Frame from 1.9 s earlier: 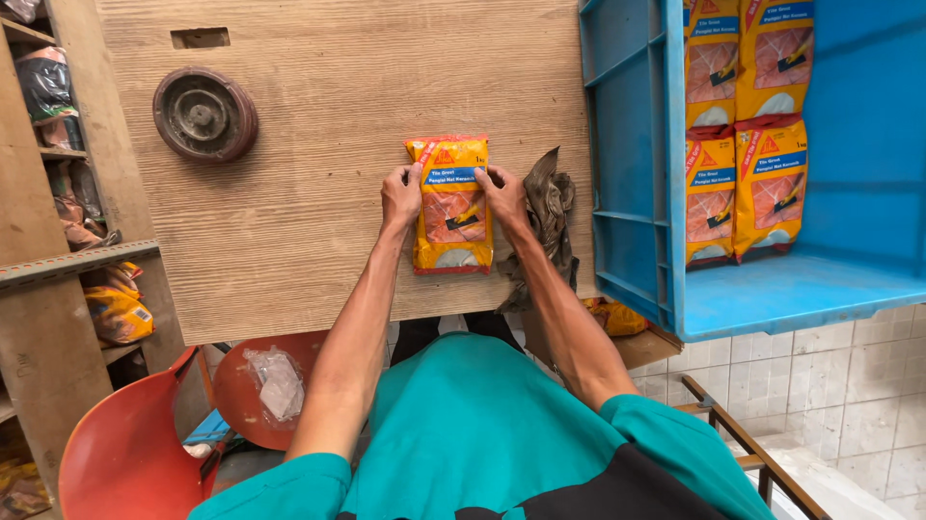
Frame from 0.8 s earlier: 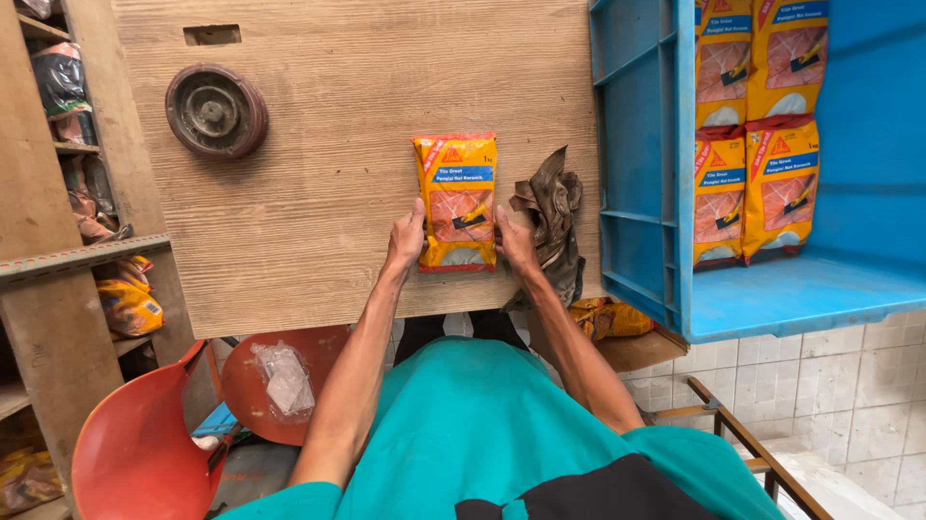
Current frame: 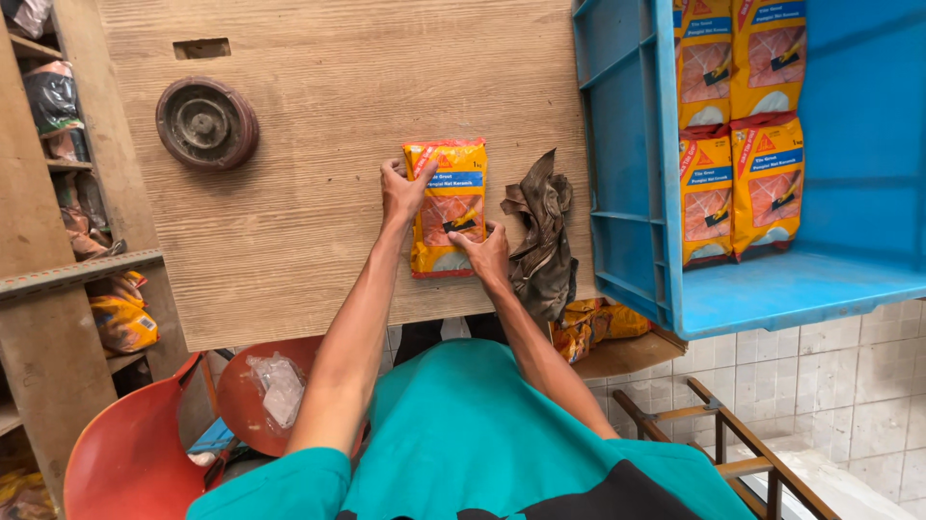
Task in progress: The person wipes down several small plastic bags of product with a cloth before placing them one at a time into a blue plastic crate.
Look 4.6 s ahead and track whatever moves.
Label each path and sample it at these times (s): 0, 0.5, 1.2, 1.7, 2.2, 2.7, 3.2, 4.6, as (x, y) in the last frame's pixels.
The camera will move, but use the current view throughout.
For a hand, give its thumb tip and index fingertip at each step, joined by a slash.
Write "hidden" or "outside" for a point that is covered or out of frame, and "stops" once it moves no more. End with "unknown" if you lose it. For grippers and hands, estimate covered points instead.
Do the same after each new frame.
yellow tile grout bag: (447, 208) (448, 208) (454, 230) (469, 258) (590, 300) (925, 89) (751, 55) (738, 56)
left hand: (444, 163)/(397, 165) (446, 145)/(427, 152) (405, 225)/(436, 174) (438, 229)/(468, 226) (567, 285)/(603, 281) outside (789, 23)/(836, 20) (725, 88)/(759, 65)
right hand: (447, 239)/(487, 230) (438, 241)/(469, 237) (459, 250)/(469, 219) (472, 285)/(474, 243) (605, 369)/(623, 266) (916, 154)/outside (745, 84)/(754, 38) (736, 156)/(757, 117)

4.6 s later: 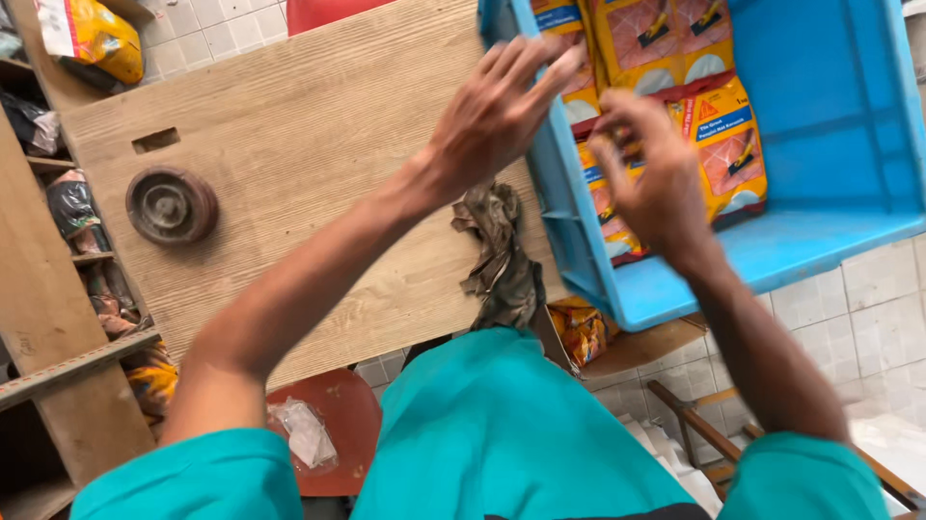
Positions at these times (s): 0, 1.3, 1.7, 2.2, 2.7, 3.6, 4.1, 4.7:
yellow tile grout bag: hidden hidden hidden (652, 313) (652, 313) (640, 315) (647, 321) (682, 365)
dirty brown cloth: (499, 254) (341, 245) (457, 301) (504, 269) (502, 259) stops
left hand: (563, 88)/(581, 61) (334, 315)/(293, 295) (450, 333)/(447, 302) (488, 258)/(509, 236) (590, 385)/(606, 371) (642, 310)/(651, 287) unknown
right hand: (597, 149)/(603, 109) (345, 250)/(326, 250) (458, 327)/(436, 320) (538, 297)/(534, 271) (608, 391)/(624, 377) (651, 316)/(651, 327) (646, 324)/(649, 327) (688, 365)/(683, 351)

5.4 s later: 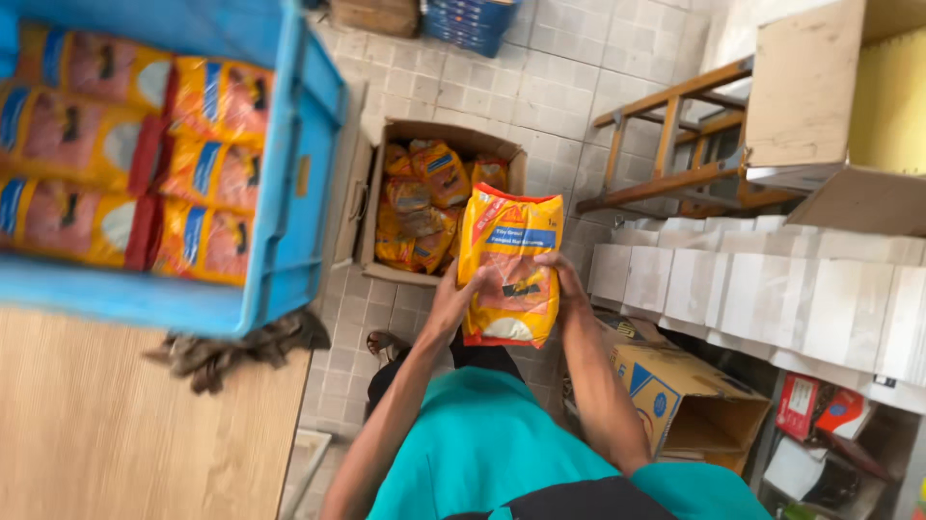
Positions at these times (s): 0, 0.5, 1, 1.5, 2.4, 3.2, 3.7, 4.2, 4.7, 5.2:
yellow tile grout bag: (511, 267) (380, 374) (166, 459) (193, 422) (172, 445) (172, 441) (168, 444) (171, 442) (175, 439) (155, 449)
dirty brown cloth: (236, 348) (236, 348) (236, 348) (220, 347) (126, 415) (125, 400) (133, 418) (132, 437) (137, 395) (202, 421)
left hand: (488, 274)/(480, 262) (369, 392)/(365, 369) (170, 465)/(177, 454) (182, 457)/(191, 457) (230, 431)/(149, 466) (229, 432)/(153, 470) (228, 433)/(155, 470) (226, 437)/(158, 470) (227, 450)/(169, 464) (145, 487)/(111, 482)
right hand: (529, 267)/(515, 249) (395, 400)/(387, 365) (119, 474)/(132, 453) (205, 386)/(170, 375) (109, 448)/(86, 444) (116, 427)/(76, 431) (122, 447)/(82, 448) (123, 467)/(77, 477) (114, 422)/(82, 409) (181, 481)/(148, 495)

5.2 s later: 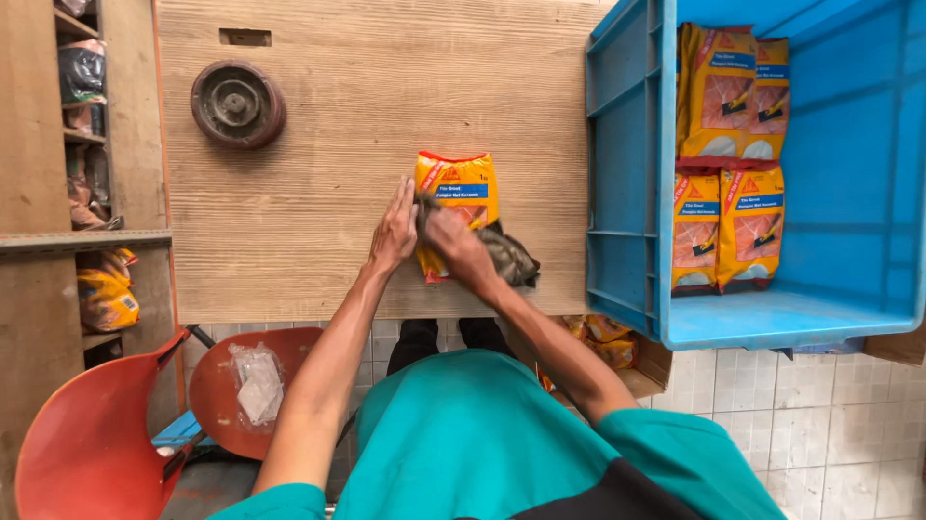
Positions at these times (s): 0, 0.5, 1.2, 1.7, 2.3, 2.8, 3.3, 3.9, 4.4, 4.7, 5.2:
dirty brown cloth: (485, 246) (491, 266) (509, 253) (499, 258) (468, 188) (478, 189) (470, 189) (485, 252) (516, 248) (505, 276) (542, 250)
left hand: (419, 213)/(419, 182) (459, 198)/(454, 170) (451, 207)/(456, 172) (452, 218)/(457, 174) (433, 242)/(408, 176) (434, 242)/(422, 178) (434, 239)/(445, 192) (403, 222)/(427, 181) (444, 220)/(452, 177) (447, 237)/(449, 177) (442, 235)/(439, 194)
right hand: (430, 244)/(420, 223) (443, 261)/(428, 248) (487, 253)/(471, 227) (488, 255)/(475, 224) (439, 180)/(428, 153) (465, 171)/(452, 157) (446, 174)/(433, 156) (441, 245)/(431, 224) (490, 237)/(483, 207) (487, 267)/(490, 232) (477, 246)/(501, 234)

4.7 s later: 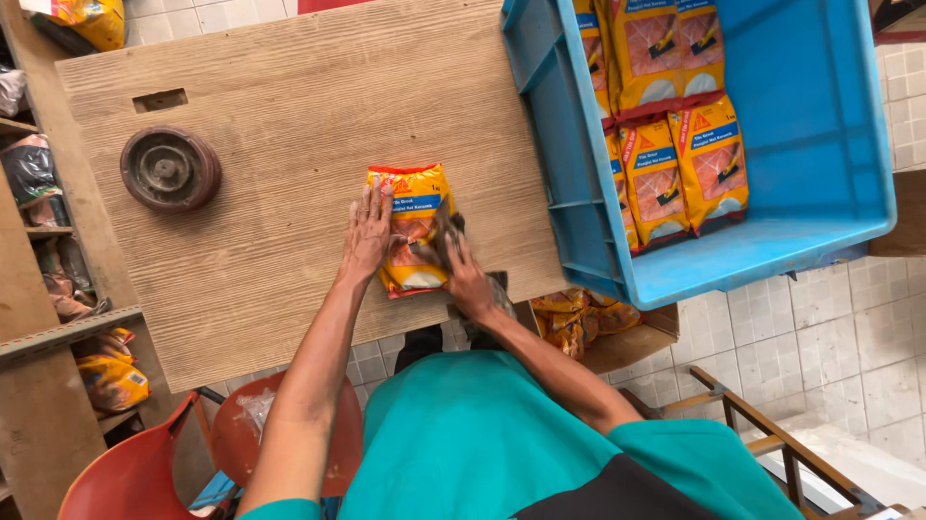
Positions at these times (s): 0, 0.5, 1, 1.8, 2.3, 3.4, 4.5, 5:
yellow tile grout bag: (412, 230) (413, 229) (439, 206) (423, 229) (421, 228) (424, 229) (413, 227) (422, 225)
dirty brown cloth: (467, 277) (498, 243) (498, 243) (434, 262) (399, 227) (428, 265) (448, 225) (450, 272)
left hand: (408, 250)/(393, 191) (403, 249)/(387, 210) (424, 209)/(431, 205) (382, 227)/(379, 202) (401, 242)/(382, 225) (390, 236)/(394, 203) stops
right hand: (453, 270)/(446, 235) (439, 251)/(460, 234) (426, 251)/(436, 229) (419, 275)/(402, 250) (394, 221)/(364, 196) (419, 257)/(394, 235) (432, 218)/(425, 192) (441, 256)/(423, 241)

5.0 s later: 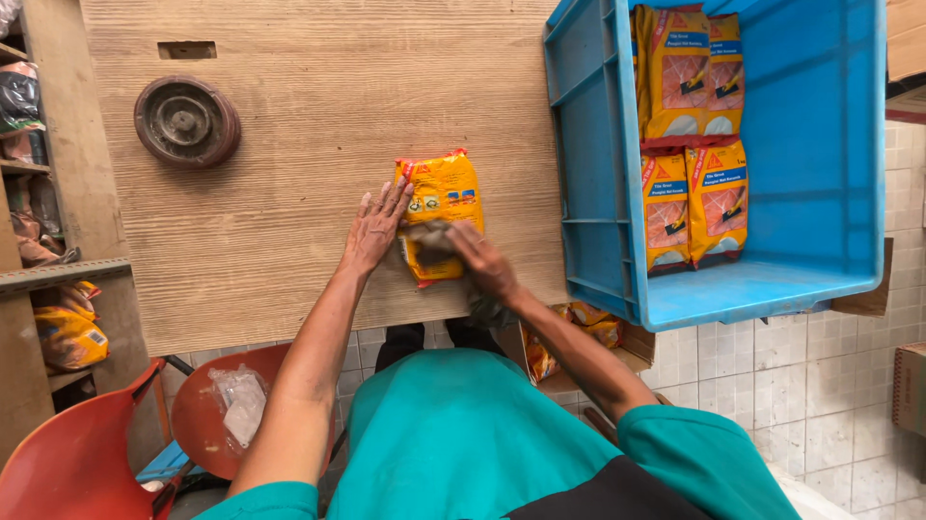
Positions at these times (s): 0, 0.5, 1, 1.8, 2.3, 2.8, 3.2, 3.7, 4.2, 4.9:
dirty brown cloth: (463, 267) (531, 216) stops
left hand: (411, 227)/(418, 188) (409, 211)/(401, 181) (436, 215)/(427, 220) (419, 211)/(410, 196) (418, 192)/(411, 185) (420, 199)/(413, 205) (420, 218)/(415, 226) (431, 240)/(419, 237) (423, 248)/(411, 239) (426, 221)/(411, 220)
right hand: (457, 250)/(443, 232) (472, 211)/(481, 193) (442, 210)/(454, 202) (456, 208)/(476, 186) (440, 187)/(457, 177) (440, 232)/(456, 226) (437, 239)/(450, 239) (427, 253)/(445, 241) (439, 275)/(450, 265) (442, 235)/(455, 239)

